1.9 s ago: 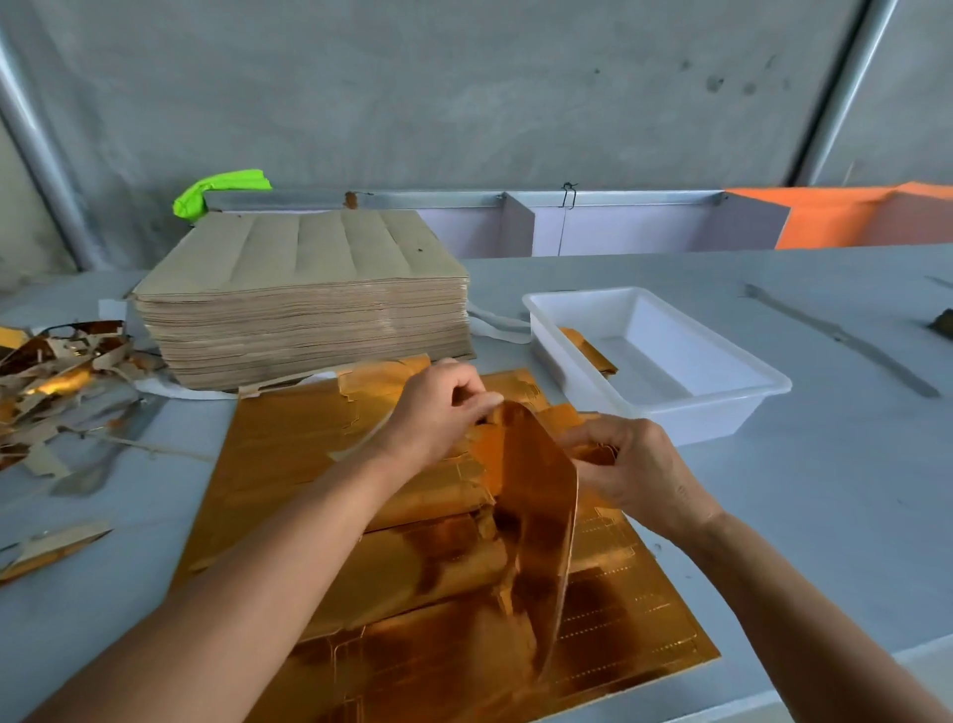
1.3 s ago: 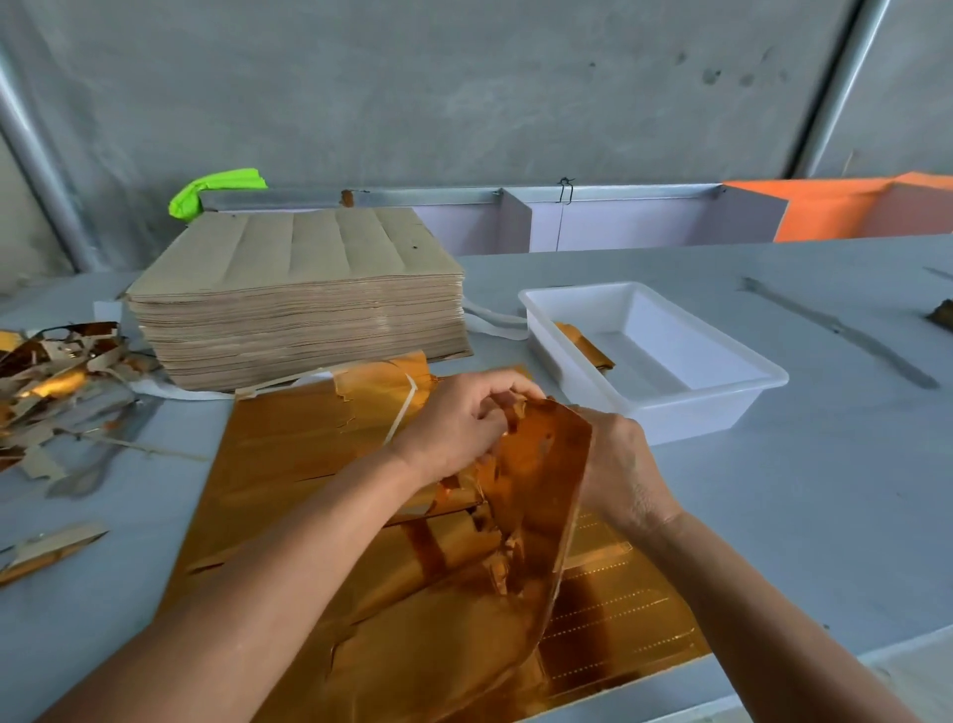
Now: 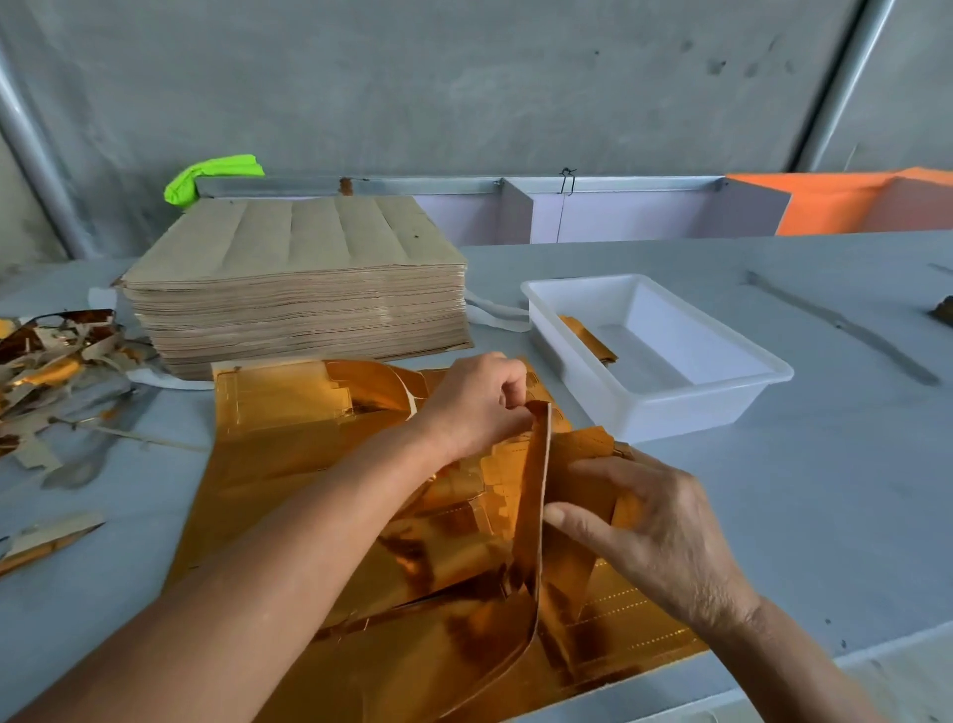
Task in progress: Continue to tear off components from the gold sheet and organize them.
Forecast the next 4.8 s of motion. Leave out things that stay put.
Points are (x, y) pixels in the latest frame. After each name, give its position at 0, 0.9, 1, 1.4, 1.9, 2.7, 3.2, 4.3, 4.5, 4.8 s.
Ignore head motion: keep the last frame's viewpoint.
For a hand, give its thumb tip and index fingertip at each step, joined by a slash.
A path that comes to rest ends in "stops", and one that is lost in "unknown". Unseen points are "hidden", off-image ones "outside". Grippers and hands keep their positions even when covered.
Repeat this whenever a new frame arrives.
die-cut gold sheet: (395, 529) (391, 518) (390, 518) (380, 511) (385, 514) (377, 535) (369, 523) (372, 477) (371, 503) (377, 501)
bunch of gold box cutouts: (584, 499) (577, 496) (571, 503) (573, 497) (565, 492) (600, 444) (605, 442) (631, 414) (614, 416) (593, 401)
left hand: (543, 413)/(521, 415) (530, 409)/(528, 410) (542, 415)/(530, 420) (540, 407)/(521, 415) (533, 408)/(543, 434) (525, 523)/(507, 467) (503, 541)/(478, 454) (442, 546)/(453, 540) (470, 550)/(482, 519) (546, 517)/(518, 458)
right hand: (552, 515)/(552, 464) (567, 458)/(545, 469) (545, 475)/(538, 457) (567, 461)/(547, 462) (552, 482)/(557, 483) (618, 453)/(625, 438) (624, 450)/(635, 438) (662, 421)/(665, 421) (648, 411)/(653, 414) (624, 392)/(632, 395)

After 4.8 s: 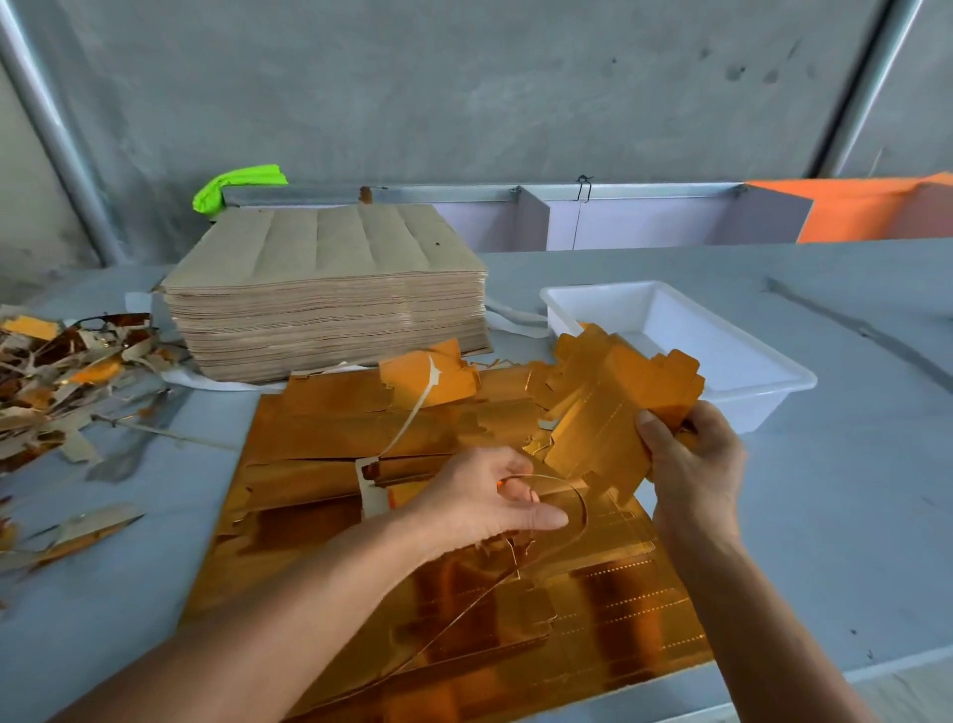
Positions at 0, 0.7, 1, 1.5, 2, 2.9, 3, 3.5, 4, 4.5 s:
bunch of gold box cutouts: (614, 405) (653, 423) (635, 415) (603, 400) (652, 401) (625, 388) (600, 389) (570, 449) (628, 443) (601, 438)
left hand: (567, 519)/(539, 461) (517, 525)/(510, 556) (500, 573)/(514, 506) (599, 529)/(557, 461) (441, 505)/(456, 488) (462, 399)/(465, 416) (456, 380)/(462, 399) (449, 352)/(476, 378) (431, 406)/(438, 375) (459, 391)/(478, 379)
right hand: (645, 397)/(653, 400) (676, 401)/(681, 393) (665, 391)/(667, 380) (621, 365)/(631, 359) (680, 375)/(689, 362) (649, 364)/(658, 353) (626, 367)/(631, 357) (579, 427)/(576, 417) (641, 412)/(643, 402) (612, 413)/(605, 400)

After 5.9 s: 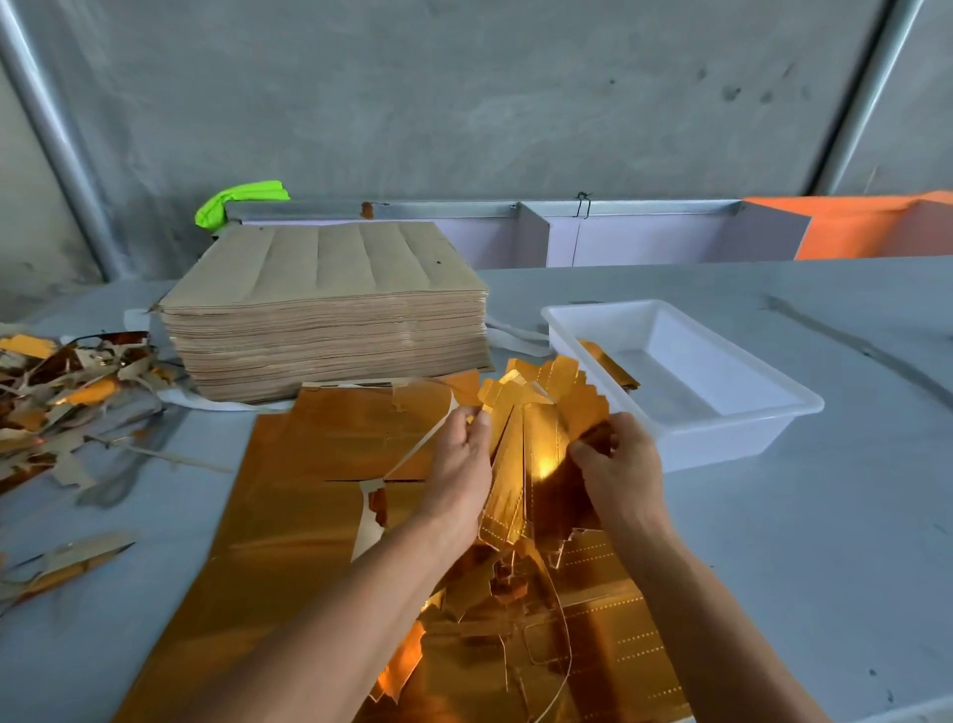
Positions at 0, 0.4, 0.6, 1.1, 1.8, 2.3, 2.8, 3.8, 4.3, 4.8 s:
bunch of gold box cutouts: (536, 444) (530, 441) (538, 449) (540, 463) (536, 482) (541, 481) (534, 489) (522, 483) (534, 425) (552, 379)
left hand: (485, 410)/(495, 406) (515, 433)/(491, 430) (520, 418)/(490, 403) (501, 429)/(498, 438) (512, 475)/(514, 446) (518, 471)/(531, 440) (521, 484)/(522, 465) (486, 464)/(493, 449) (489, 405)/(497, 394) (528, 396)/(533, 388)
right hand: (575, 435)/(581, 426) (541, 436)/(575, 411) (574, 397)/(575, 398) (570, 436)/(562, 437) (544, 483)/(536, 462) (559, 425)/(558, 430) (580, 432)/(556, 447) (566, 467)/(554, 451) (557, 433)/(556, 412) (585, 391)/(584, 392)

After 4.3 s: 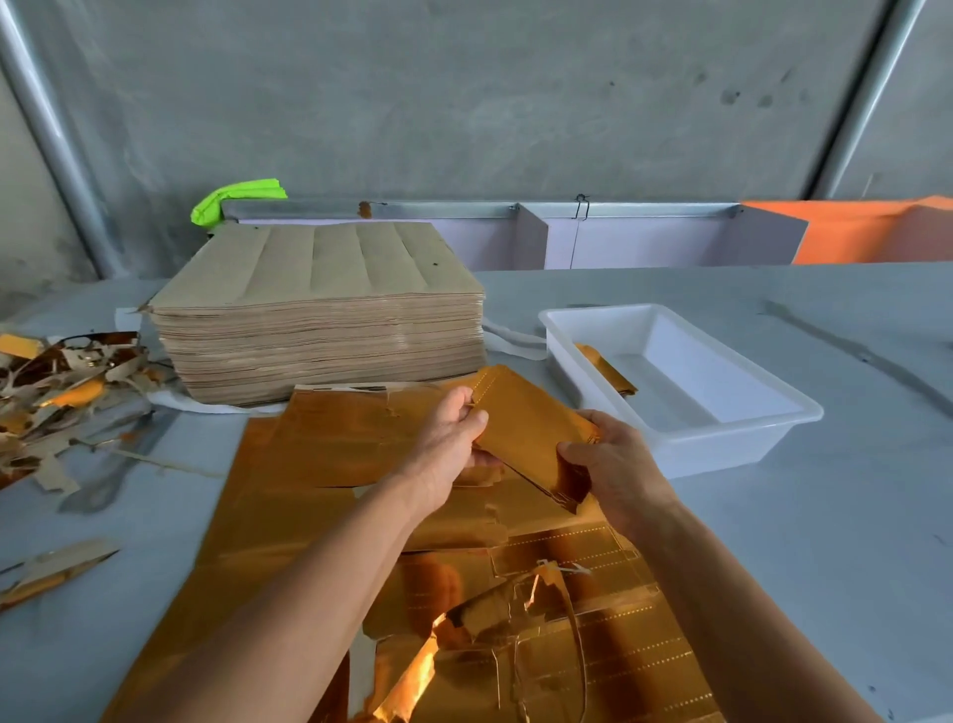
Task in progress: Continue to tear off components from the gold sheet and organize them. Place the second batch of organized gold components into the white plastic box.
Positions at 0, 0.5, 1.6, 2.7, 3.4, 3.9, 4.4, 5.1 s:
die-cut gold sheet: (414, 549) (414, 549) (414, 549) (414, 549) (414, 537) (406, 540) (389, 524) (396, 560)
bunch of gold box cutouts: (530, 432) (550, 383) (602, 353) (599, 362) stops
bunch of gold box cutouts: hidden hidden hidden hidden hidden (432, 379) (479, 382) (467, 368)
left hand: (484, 411)/(492, 400) (524, 402)/(529, 395) (565, 356)/(571, 353) (454, 363)/(421, 332) (405, 377)/(415, 353) (419, 381)/(415, 380) (307, 330)/(310, 343) (392, 420)/(379, 414)
right hand: (552, 441)/(552, 419) (582, 398)/(581, 398) (625, 371)/(623, 360) (494, 394)/(484, 389) (421, 413)/(441, 377) (434, 384)/(427, 385) (498, 388)/(505, 386) (492, 364)/(496, 360)

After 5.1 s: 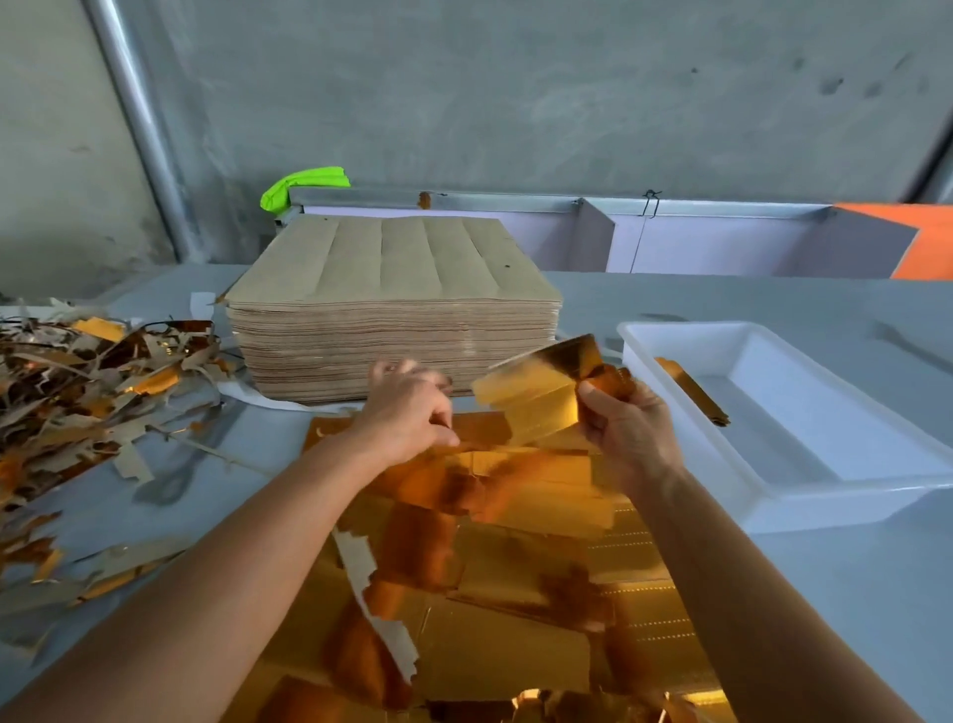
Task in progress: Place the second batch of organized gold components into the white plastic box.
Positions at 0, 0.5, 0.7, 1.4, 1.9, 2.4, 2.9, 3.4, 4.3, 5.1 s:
die-cut gold sheet: (447, 574) (435, 575) (438, 576) (448, 588) (440, 595) (500, 609) (472, 610) (475, 619) (474, 629) (475, 637)
bunch of gold box cutouts: (548, 389) (580, 427) (543, 475) (527, 446) (558, 450) (599, 453) (650, 434) (592, 423) (571, 486) (626, 480)
left hand: (461, 438)/(447, 429) (426, 399)/(428, 400) (426, 401)/(428, 406) (443, 441)/(447, 430) (429, 436)/(441, 432) (506, 492)/(538, 398) (467, 453)/(464, 472) (541, 491)/(542, 468) (494, 524)/(483, 486) (472, 514)/(474, 505)
right hand: (577, 387)/(583, 383) (622, 427)/(613, 419) (586, 466)/(580, 477) (547, 444)/(560, 446) (568, 459)/(580, 451) (604, 459)/(613, 446) (654, 442)/(666, 438) (599, 425)/(608, 410) (581, 489)/(588, 478) (637, 479)/(641, 470)

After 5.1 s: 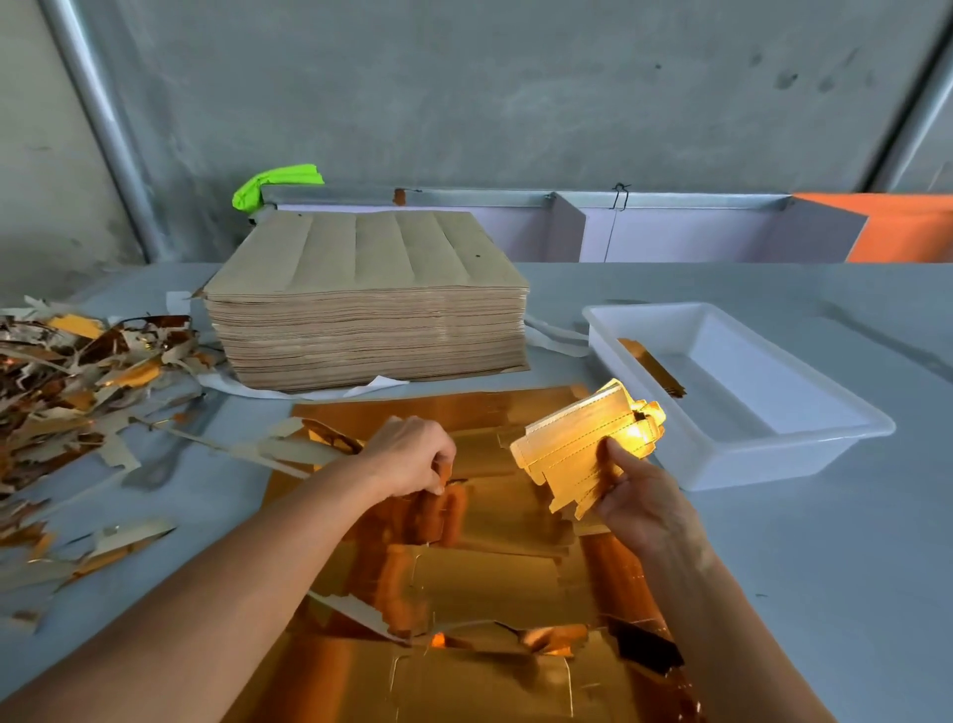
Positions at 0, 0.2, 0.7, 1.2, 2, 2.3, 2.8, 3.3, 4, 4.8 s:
die-cut gold sheet: (454, 596) (440, 583) (425, 575) (434, 595) (445, 614) (436, 581) (433, 606) (455, 620) (452, 615) (415, 592)
bunch of gold box cutouts: (587, 444) (598, 445) (515, 424) (574, 380) (563, 465) (593, 435) (543, 418) (602, 420) (655, 447) (634, 465)
left hand: (449, 484)/(450, 475) (432, 453)/(436, 446) (426, 401)/(433, 398) (421, 458)/(436, 450) (464, 527)/(451, 496) (450, 448)/(441, 446) (464, 465)/(466, 454) (499, 559)/(495, 511) (439, 452)/(442, 435) (426, 517)/(421, 514)
right hand: (596, 443)/(600, 435) (603, 446)/(606, 441) (539, 423)/(530, 422) (589, 367)/(583, 367) (575, 470)/(582, 461) (602, 437)/(589, 418) (555, 406)/(547, 404) (615, 406)/(664, 372) (669, 441)/(701, 415) (646, 455)/(646, 445)

